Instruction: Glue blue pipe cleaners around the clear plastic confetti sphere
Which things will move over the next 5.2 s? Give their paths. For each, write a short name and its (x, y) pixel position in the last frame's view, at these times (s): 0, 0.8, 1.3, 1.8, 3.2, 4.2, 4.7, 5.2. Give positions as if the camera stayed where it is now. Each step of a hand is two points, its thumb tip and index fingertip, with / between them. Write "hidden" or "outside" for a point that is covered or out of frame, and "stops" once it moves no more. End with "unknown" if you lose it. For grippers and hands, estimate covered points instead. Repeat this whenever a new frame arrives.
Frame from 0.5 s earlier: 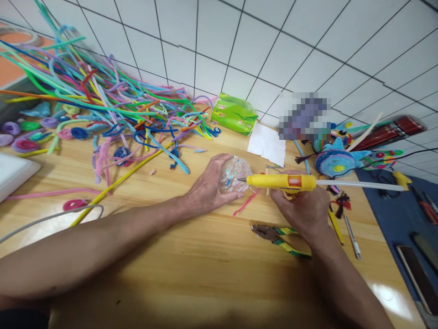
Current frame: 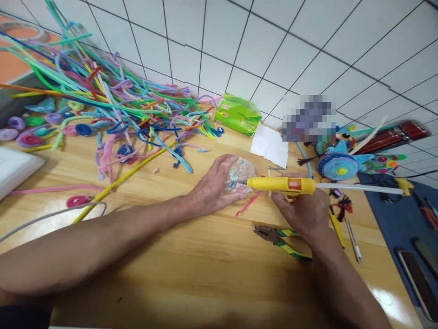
clear plastic confetti sphere: (240, 177) (241, 177) (241, 178) (241, 177) (240, 177) (232, 161) (228, 151) (237, 172)
yellow hot glue gun: (285, 186) (287, 185) (288, 186) (288, 185) (294, 180) (318, 171) (317, 171) (313, 175)
left hand: (243, 196)/(242, 157) (243, 195)/(242, 158) (243, 196)/(243, 158) (244, 196)/(242, 158) (246, 203)/(235, 151) (216, 139)/(240, 152) (209, 137)/(239, 158) (237, 190)/(232, 153)
right hand: (279, 188)/(278, 180) (281, 189)/(279, 181) (280, 189)/(279, 182) (281, 189)/(279, 181) (286, 184)/(285, 180) (299, 176)/(303, 189) (297, 176)/(301, 185) (297, 180)/(296, 180)

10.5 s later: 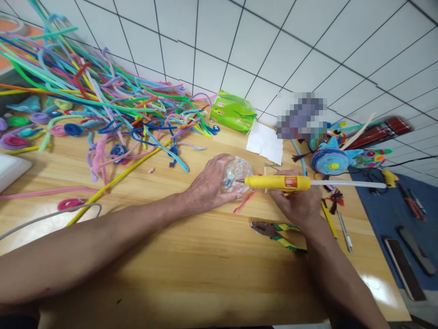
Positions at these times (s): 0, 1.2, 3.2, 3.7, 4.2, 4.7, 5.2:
clear plastic confetti sphere: (236, 176) (237, 178) (236, 176) (237, 179) (239, 178) (243, 169) (242, 174)
yellow hot glue gun: (281, 183) (284, 180) (372, 204) stops
pink pipe cleaner: (99, 154) (99, 154) (99, 154) (99, 154) (99, 154) (102, 151) (111, 160)
left hand: (240, 196)/(239, 159) (240, 196)/(239, 159) (238, 194)/(234, 155) (241, 198)/(236, 157) (244, 198)/(241, 159) (239, 186)/(241, 163) unknown

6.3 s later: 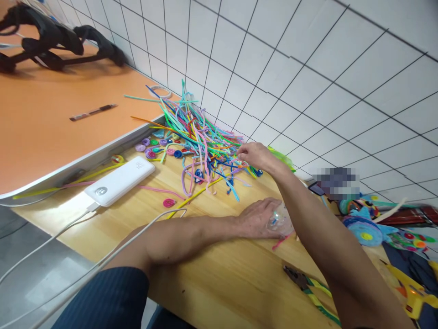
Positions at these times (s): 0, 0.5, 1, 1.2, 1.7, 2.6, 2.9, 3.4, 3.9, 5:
light blue pipe cleaner: hidden hidden hidden hidden hidden (264, 164) (281, 165) (339, 200) (349, 209) (346, 197)
left hand: (287, 240)/(285, 204) (286, 241)/(285, 206) (286, 242)/(285, 207) (286, 243)/(283, 206) (288, 241)/(291, 206) (287, 240)/(284, 211) (285, 240)/(284, 207) (279, 238)/(286, 205) (278, 235)/(287, 205) (280, 234)/(289, 205)
right hand: (241, 155)/(237, 158) (229, 163)/(229, 164) (225, 155)/(226, 161) (240, 144)/(236, 146) (233, 148)/(233, 150) (291, 180)/(298, 186) (302, 189)/(301, 195) (302, 219)/(301, 218) (302, 221)/(298, 221) (286, 219)/(291, 223)

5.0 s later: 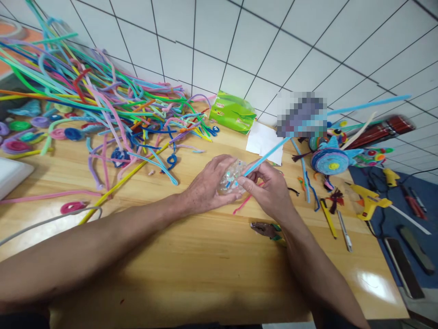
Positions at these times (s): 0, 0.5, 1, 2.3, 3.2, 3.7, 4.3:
light blue pipe cleaner: (305, 126) (307, 132) (320, 154) (326, 152) (320, 136) (309, 135) (297, 131)

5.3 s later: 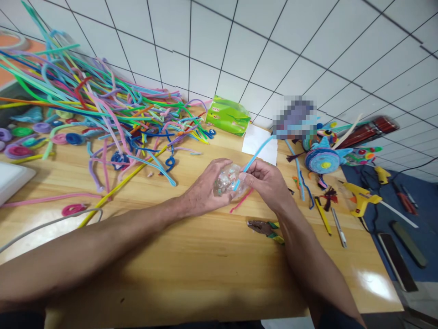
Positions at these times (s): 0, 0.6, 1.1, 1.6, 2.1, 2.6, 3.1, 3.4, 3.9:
right hand: (235, 175)/(243, 176) (233, 178)/(244, 178) (237, 173)/(246, 174) (238, 169)/(247, 174) (240, 166)/(251, 172) (240, 167)/(250, 172) (240, 167)/(249, 172) (242, 166)/(250, 172) (247, 166)/(255, 173)

